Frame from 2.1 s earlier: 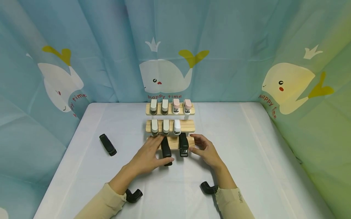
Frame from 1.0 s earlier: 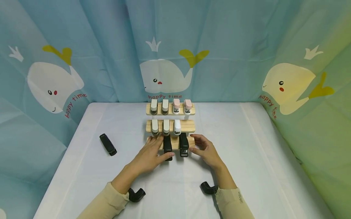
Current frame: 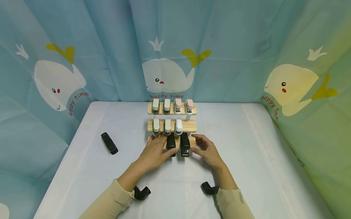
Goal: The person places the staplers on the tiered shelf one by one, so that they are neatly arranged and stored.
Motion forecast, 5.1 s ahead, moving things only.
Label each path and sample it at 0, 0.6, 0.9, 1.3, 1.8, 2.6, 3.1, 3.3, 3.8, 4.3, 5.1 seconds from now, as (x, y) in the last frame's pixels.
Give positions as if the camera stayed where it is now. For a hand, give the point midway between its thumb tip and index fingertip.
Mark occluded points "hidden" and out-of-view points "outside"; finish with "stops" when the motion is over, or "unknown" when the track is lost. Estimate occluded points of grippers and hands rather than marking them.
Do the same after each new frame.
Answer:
left hand: (179, 141) (180, 140) (179, 141) (176, 145) (170, 146) (157, 143) (146, 140) (141, 139) (130, 136) (122, 137) (118, 141)

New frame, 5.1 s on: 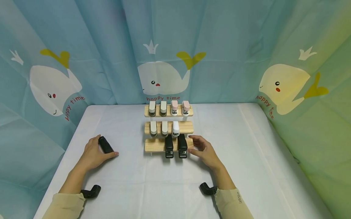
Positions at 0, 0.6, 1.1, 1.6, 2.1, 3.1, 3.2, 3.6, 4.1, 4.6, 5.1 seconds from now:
black stapler: (106, 147) (105, 146) (107, 146) (108, 145) (115, 145) (127, 145) (128, 145) (134, 147) (140, 149) (147, 150) (152, 151)

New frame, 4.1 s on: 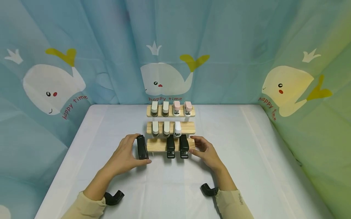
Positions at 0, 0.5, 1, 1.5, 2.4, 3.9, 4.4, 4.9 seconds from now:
black stapler: (143, 148) (149, 149) (154, 150) (156, 150) (158, 148) stops
left hand: (152, 147) (159, 149) (164, 150) (165, 150) (166, 148) (163, 149) (161, 150) (159, 148)

